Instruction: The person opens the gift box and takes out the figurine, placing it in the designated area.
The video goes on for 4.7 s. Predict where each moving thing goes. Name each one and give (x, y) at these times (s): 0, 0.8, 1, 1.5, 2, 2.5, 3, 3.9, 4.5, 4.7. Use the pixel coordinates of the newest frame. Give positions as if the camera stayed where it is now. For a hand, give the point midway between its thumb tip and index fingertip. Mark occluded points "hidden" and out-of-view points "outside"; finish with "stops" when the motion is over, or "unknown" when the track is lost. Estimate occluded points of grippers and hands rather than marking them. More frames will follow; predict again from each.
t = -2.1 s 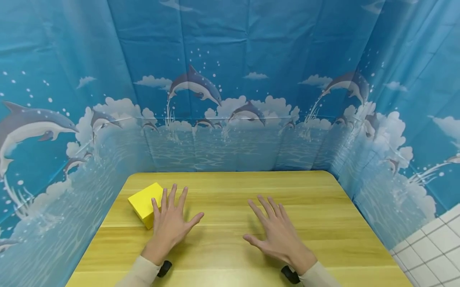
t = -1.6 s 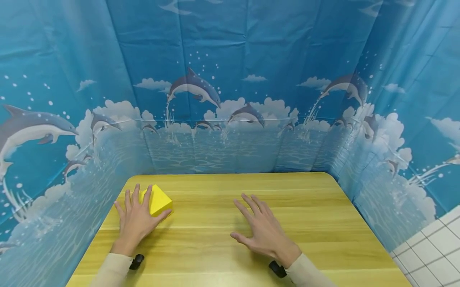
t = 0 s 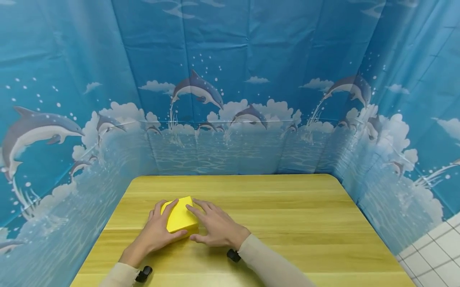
yellow gift box lid: (180, 214) (205, 224) (212, 226) (225, 227) (235, 229) (241, 229) (240, 228) (240, 226) (240, 220) (238, 217)
yellow gift box base: (182, 225) (207, 235) (213, 236) (225, 238) (235, 239) (240, 239) stops
left hand: (190, 215) (213, 225) (218, 226) (232, 226) (242, 227) (246, 224) (241, 223) (238, 223) (237, 216) (236, 213)
right hand: (195, 221) (217, 230) (222, 229) (236, 229) (247, 230) (254, 230) (254, 230) (255, 227) (256, 221) (254, 215)

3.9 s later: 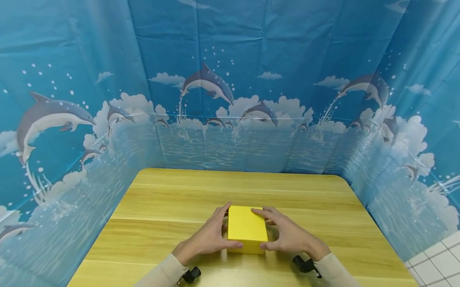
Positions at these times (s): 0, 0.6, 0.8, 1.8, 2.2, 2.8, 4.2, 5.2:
yellow gift box lid: (247, 223) (247, 217) (245, 214) (228, 199) (220, 197) (205, 195) (194, 207) (194, 208)
left hand: (244, 220) (244, 214) (242, 211) (222, 192) (215, 190) (200, 188) (189, 211) (228, 219)
right hand: (261, 226) (262, 219) (261, 214) (248, 195) (241, 192) (227, 194) (213, 220) (234, 218)

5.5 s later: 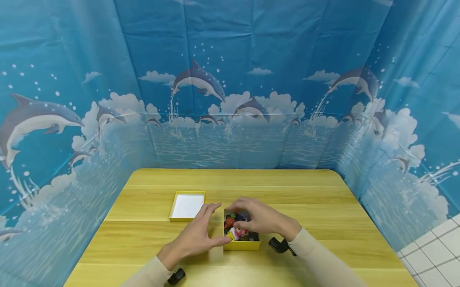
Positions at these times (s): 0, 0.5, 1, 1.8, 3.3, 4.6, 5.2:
pink and white figurine: (238, 233) (238, 233) (238, 232) (237, 232) (241, 225) (253, 209) (258, 201)
right hand: (237, 218) (244, 227) (244, 232) (244, 231) (245, 227) (255, 206) (263, 199)

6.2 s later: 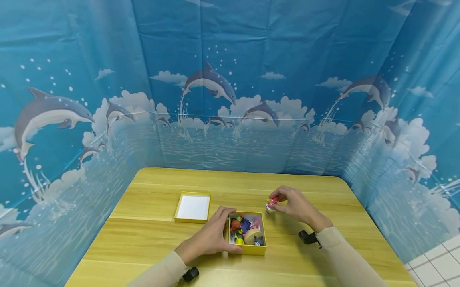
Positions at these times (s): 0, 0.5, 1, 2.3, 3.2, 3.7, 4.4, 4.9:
right hand: (277, 203) (276, 205) (276, 205) (247, 223) (241, 228) stops

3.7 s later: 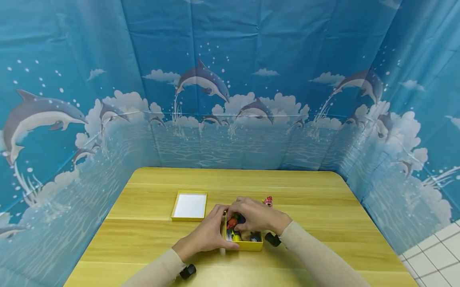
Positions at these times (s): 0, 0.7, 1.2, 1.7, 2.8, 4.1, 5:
red and green figurine: (233, 222) (233, 221) (234, 219) (235, 216) (240, 210) (252, 205) (264, 205)
right hand: (238, 225) (238, 224) (238, 222) (239, 219) (243, 212) (252, 206) (264, 203)

